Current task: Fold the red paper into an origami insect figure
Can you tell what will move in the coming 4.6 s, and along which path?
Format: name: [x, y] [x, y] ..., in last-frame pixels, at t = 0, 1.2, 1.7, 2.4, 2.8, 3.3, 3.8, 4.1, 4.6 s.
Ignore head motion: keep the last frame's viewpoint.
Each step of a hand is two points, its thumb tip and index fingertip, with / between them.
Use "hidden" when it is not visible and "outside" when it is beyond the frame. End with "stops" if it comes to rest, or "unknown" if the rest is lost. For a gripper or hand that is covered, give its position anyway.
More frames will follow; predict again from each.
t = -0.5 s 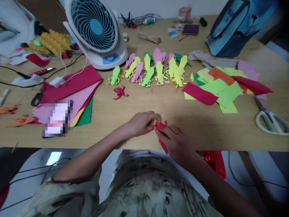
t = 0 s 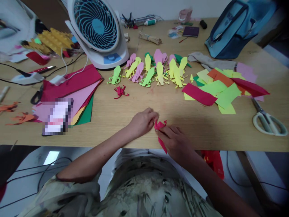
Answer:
red paper origami insect: [161, 131] [161, 127] [161, 127] [166, 130] [172, 132] [171, 135] [169, 136] [168, 136] [165, 137]
left hand: [153, 120]/[156, 122] [155, 125]/[159, 127] [154, 123]/[156, 125] [158, 125]/[159, 124] [160, 130]/[164, 129] [154, 136]/[164, 133] [155, 136]/[160, 134] [155, 135]/[159, 137] [151, 136]/[153, 140]
right hand: [163, 138]/[156, 131] [159, 137]/[156, 131] [159, 137]/[155, 131] [164, 134]/[162, 128] [165, 133]/[164, 127] [160, 138]/[163, 130] [159, 138]/[161, 131] [158, 136]/[159, 133] [157, 138]/[160, 138]

